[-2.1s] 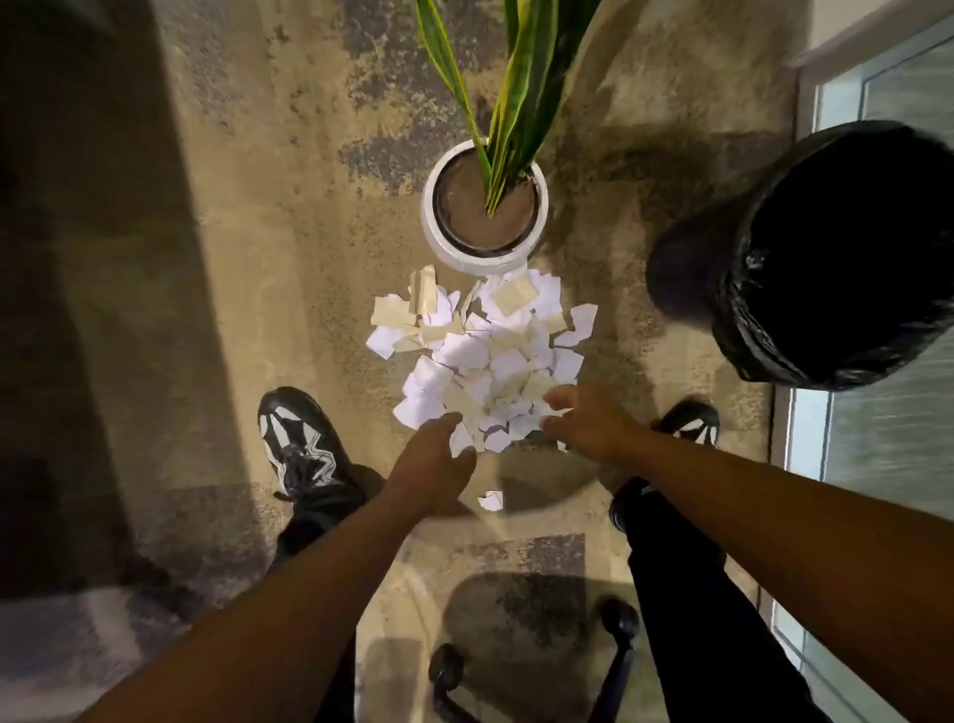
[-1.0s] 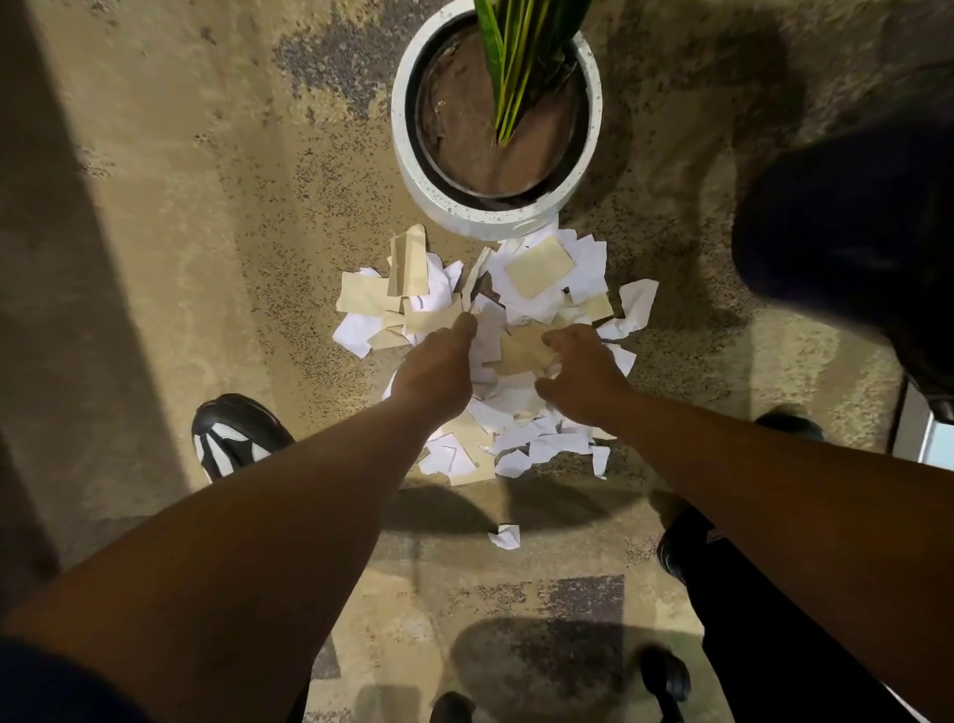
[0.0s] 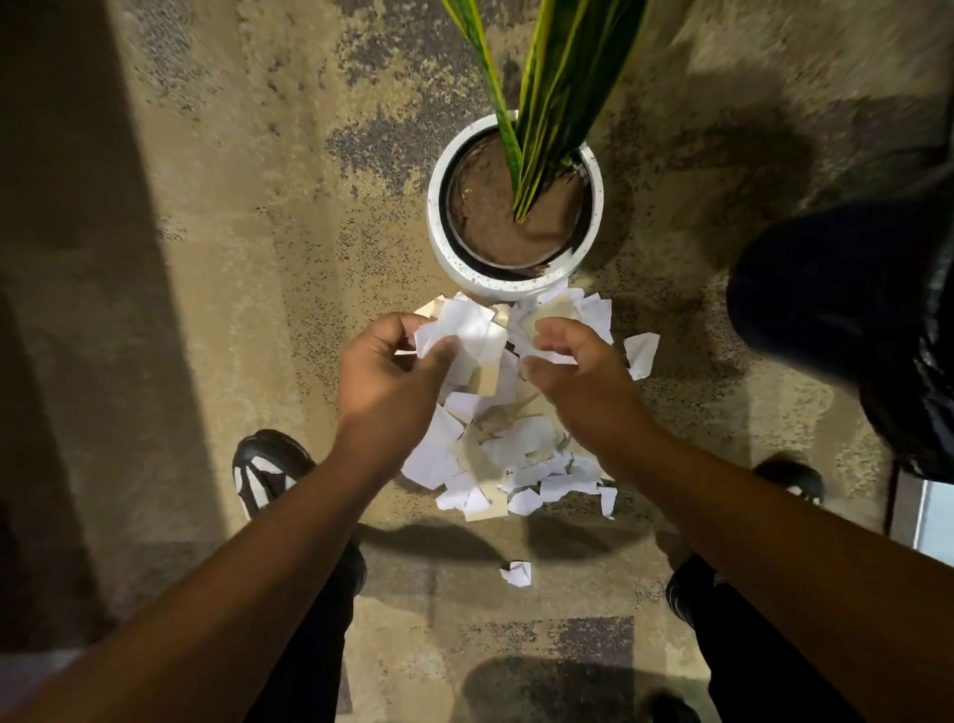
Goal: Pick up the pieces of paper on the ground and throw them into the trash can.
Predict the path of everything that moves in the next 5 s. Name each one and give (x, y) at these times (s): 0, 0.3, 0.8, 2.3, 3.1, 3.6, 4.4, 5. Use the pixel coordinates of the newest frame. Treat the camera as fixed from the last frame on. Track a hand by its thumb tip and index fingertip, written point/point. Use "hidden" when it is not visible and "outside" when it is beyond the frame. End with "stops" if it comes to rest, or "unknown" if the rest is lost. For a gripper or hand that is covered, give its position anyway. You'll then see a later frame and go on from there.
handful of paper scraps: (465, 340) (627, 357) outside hidden hidden hidden hidden hidden
small bunch of beige paper scraps: hidden hidden hidden hidden (525, 435) (699, 443) outside outside
left hand: (454, 340)/(447, 333) (608, 353)/(601, 312) outside (484, 445)/(482, 403) (530, 433)/(528, 441) (661, 444)/(686, 429) outside (778, 331)/(866, 302)
right hand: (531, 346)/(538, 316) (684, 367)/(671, 318) outside (563, 468)/(572, 430) (521, 430)/(530, 422) (712, 465)/(729, 447) outside outside

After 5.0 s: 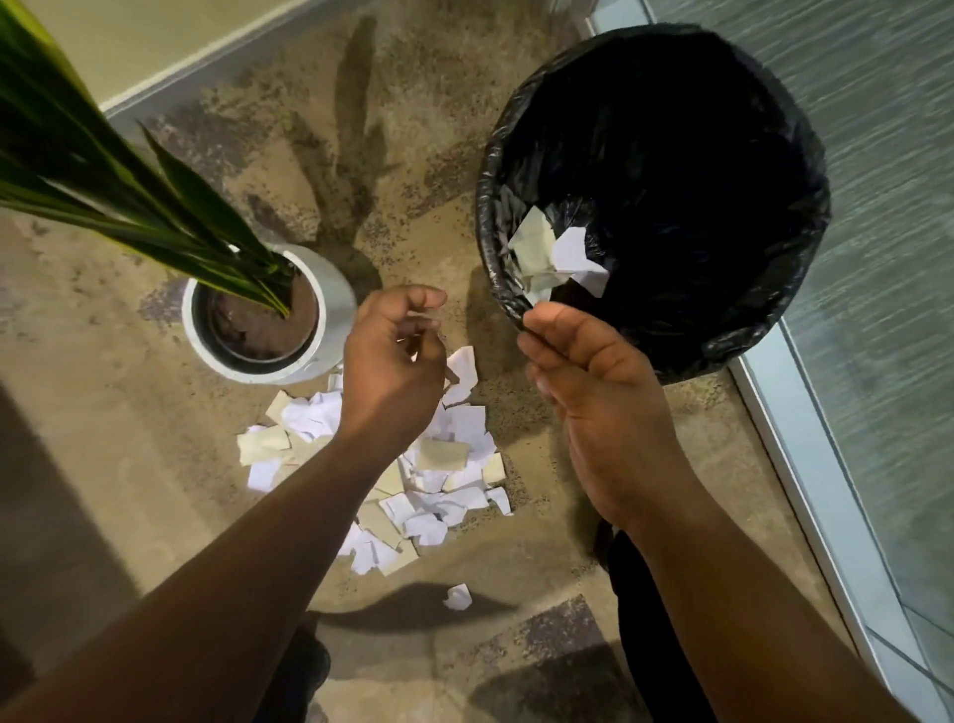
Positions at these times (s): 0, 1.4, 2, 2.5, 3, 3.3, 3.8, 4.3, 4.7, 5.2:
handful of white and beige paper scraps: hidden (360, 394) (364, 396) (366, 417) (395, 407) (484, 342) (615, 271) (567, 247) (567, 247) hidden
left hand: (414, 344)/(432, 307) (315, 439)/(285, 408) (323, 438)/(322, 423) (304, 437)/(308, 437) (267, 444)/(274, 440) (378, 375)/(392, 377) (594, 267)/(589, 259) (591, 268)/(587, 251) (503, 339)/(517, 309) (344, 432)/(341, 403)
right hand: (530, 376)/(520, 319) (336, 403)/(352, 355) (365, 400)/(361, 394) (352, 414)/(356, 414) (380, 424)/(376, 405) (514, 366)/(525, 343) (696, 290)/(700, 256) (685, 288)/(688, 247) (576, 311)/(570, 282) (406, 434)/(404, 405)

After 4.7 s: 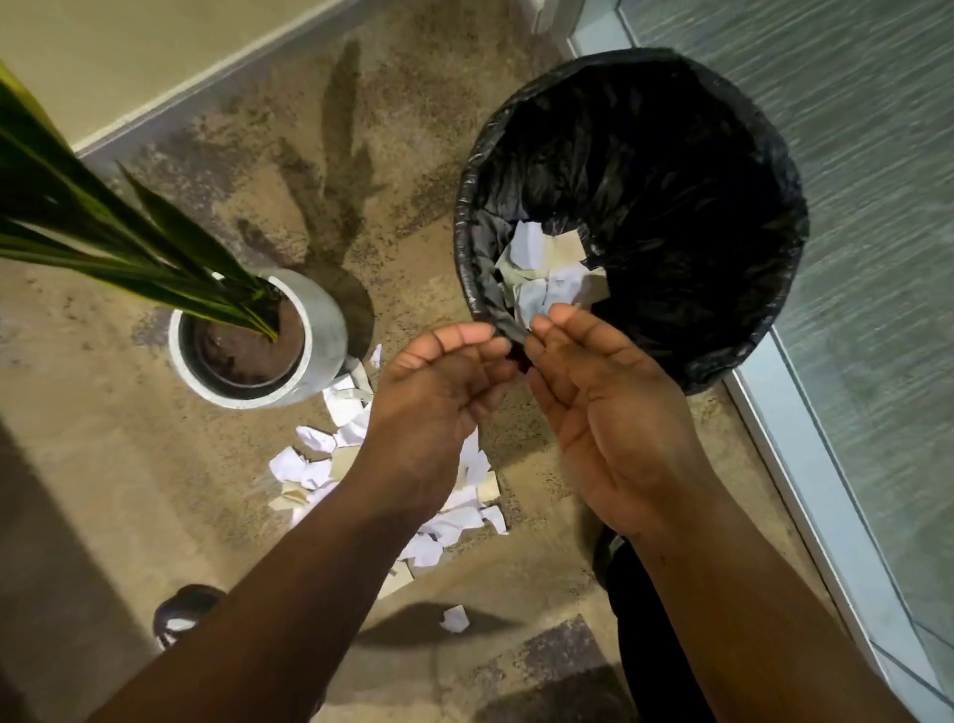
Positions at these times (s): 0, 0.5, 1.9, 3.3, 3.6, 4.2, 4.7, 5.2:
handful of paper scraps: hidden hidden (347, 435) (354, 451) (479, 379) (607, 281) (574, 269) hidden
left hand: (480, 366)/(493, 335) (331, 456)/(328, 426) (335, 459)/(352, 427) (328, 439)/(322, 437) (422, 372)/(435, 358) (565, 302)/(581, 293) (515, 331)/(518, 303) (323, 465)/(331, 448)
right hand: (551, 339)/(545, 308) (391, 458)/(390, 428) (362, 417)/(349, 395) (398, 424)/(392, 409) (501, 360)/(519, 334) (663, 297)/(634, 277) (585, 328)/(567, 308) (424, 450)/(417, 436)

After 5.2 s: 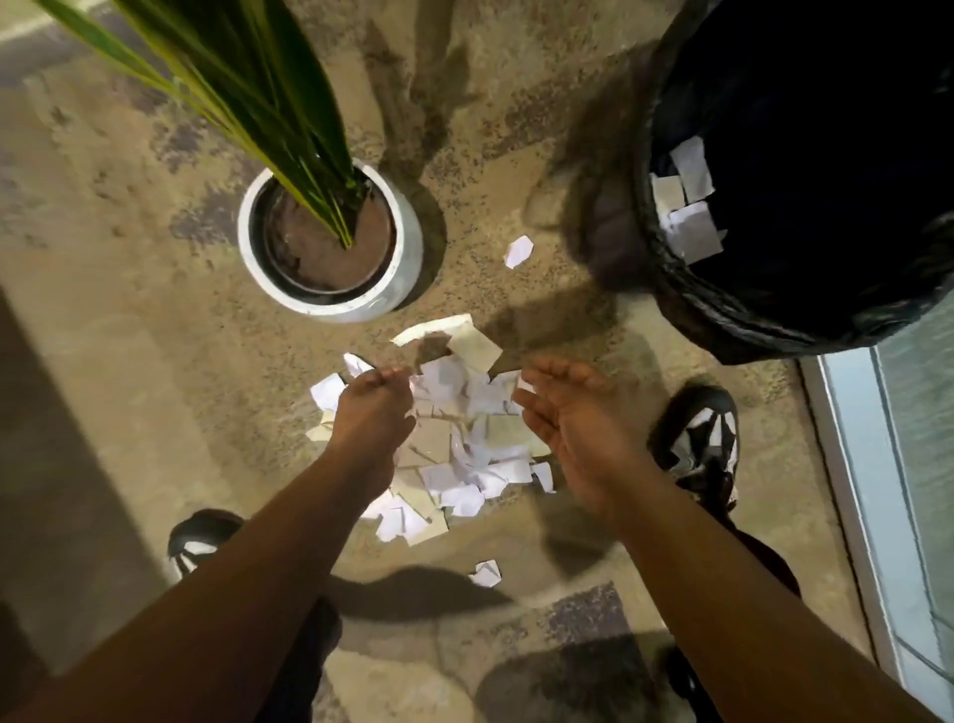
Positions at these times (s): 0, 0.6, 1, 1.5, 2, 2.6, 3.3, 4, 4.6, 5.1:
handful of paper scraps: hidden hidden (403, 397) (407, 401) (413, 404) (544, 350) (807, 211) (796, 151) hidden hidden
left hand: (403, 389)/(412, 372) (358, 420)/(344, 387) (374, 416)/(348, 376) (410, 431)/(399, 401) (415, 426)/(402, 413) (536, 324)/(545, 338) (772, 138)/(778, 177) (687, 203)/(714, 205) (398, 402)/(399, 384) (414, 397)/(410, 369)
right hand: (532, 381)/(523, 365) (487, 295)/(488, 262) (443, 380)/(459, 341) (417, 413)/(418, 392) (428, 395)/(424, 387) (596, 369)/(592, 349) (918, 207)/(873, 191) (809, 237)/(788, 205) (447, 406)/(438, 391) (426, 372)/(415, 345)

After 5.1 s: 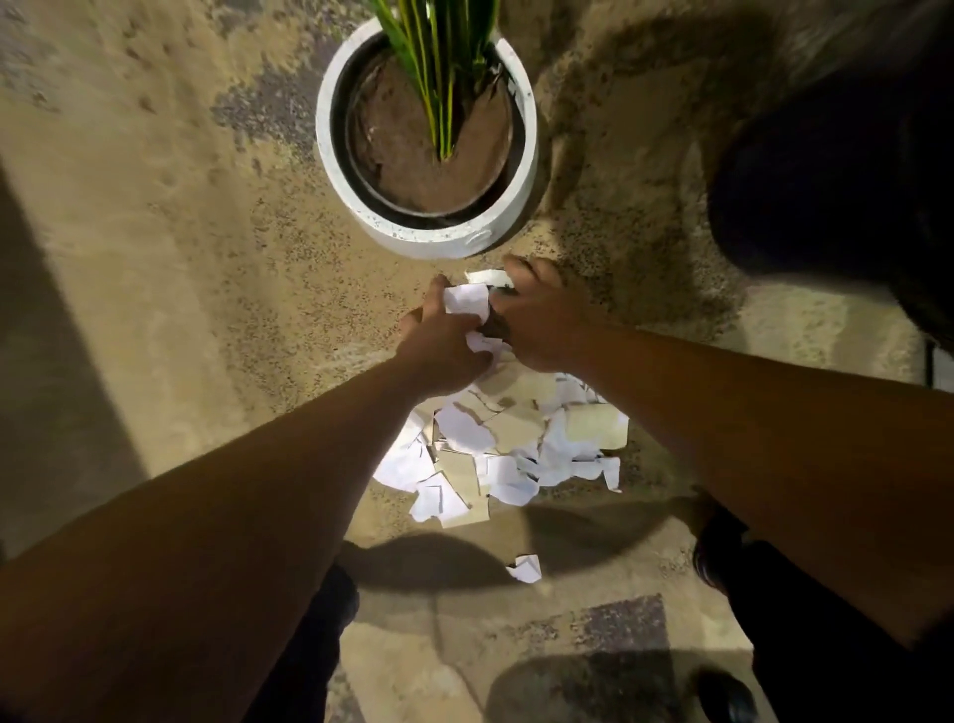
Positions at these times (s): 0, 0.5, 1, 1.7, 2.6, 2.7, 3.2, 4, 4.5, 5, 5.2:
large handful of paper scraps: (473, 303) (464, 323) (500, 377) (567, 362) outside outside (930, 136) (930, 136) hidden hidden hidden
beige paper piece: hidden hidden hidden hidden (591, 90) (591, 90) (591, 90) (591, 90) (591, 90) (553, 92) (589, 99)
left hand: (494, 357)/(488, 324) (467, 334)/(443, 302) (484, 390)/(491, 359) (500, 337)/(516, 311) outside outside outside (841, 115)/(922, 62) (633, 166)/(599, 139) (613, 141)/(598, 149) (618, 168)/(619, 181)
right hand: (508, 330)/(497, 296) (549, 309)/(538, 290) (524, 383)/(510, 351) (675, 373)/(670, 346) outside outside outside outside (852, 277)/(849, 156) (635, 265)/(619, 214) (646, 266)/(637, 243)

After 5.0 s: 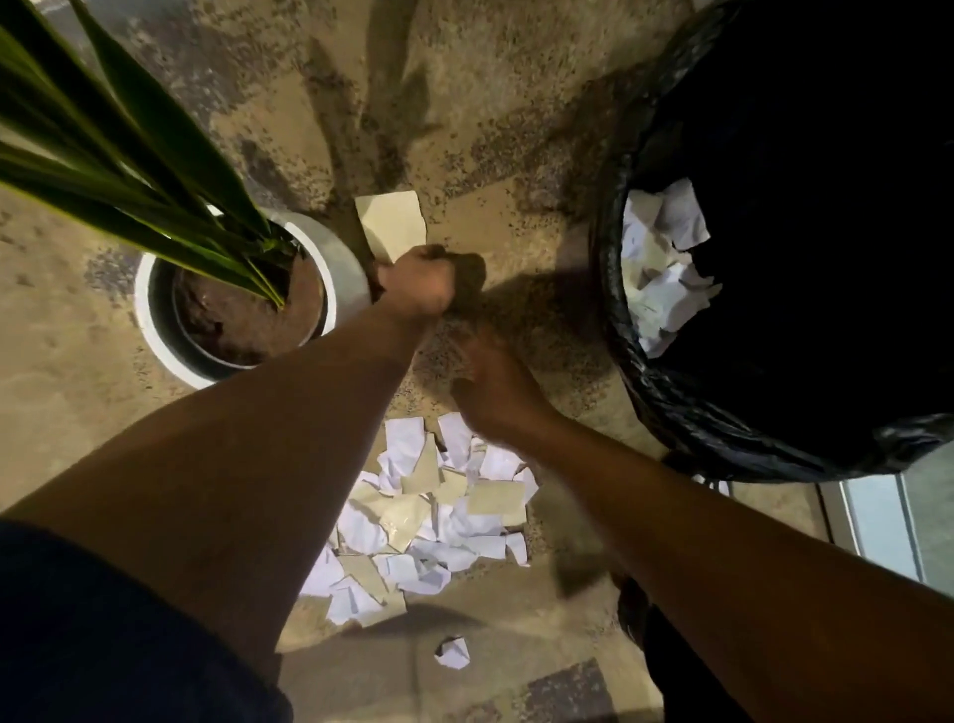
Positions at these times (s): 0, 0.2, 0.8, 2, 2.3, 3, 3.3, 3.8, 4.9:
beige paper piece: (392, 224) (420, 229) (407, 445) (432, 454) (543, 349) (677, 243) (677, 243) (677, 243) hidden
handful of paper scraps: hidden hidden (508, 438) (496, 495) (652, 425) (783, 269) (783, 269) hidden hidden
left hand: (445, 264)/(444, 263) (449, 289)/(456, 297) (410, 472)/(385, 433) (395, 528)/(405, 480) (577, 452)/(592, 402) (792, 324)/(836, 322) (691, 358)/(707, 319) (370, 518)/(355, 466) (346, 484)/(345, 474)
right hand: (467, 379)/(454, 331) (496, 366)/(492, 341) (490, 470)/(528, 415) (514, 539)/(509, 495) (720, 517)/(709, 448) outside/(939, 339) (819, 427)/(813, 352) (494, 527)/(480, 510) (441, 458)/(433, 461)

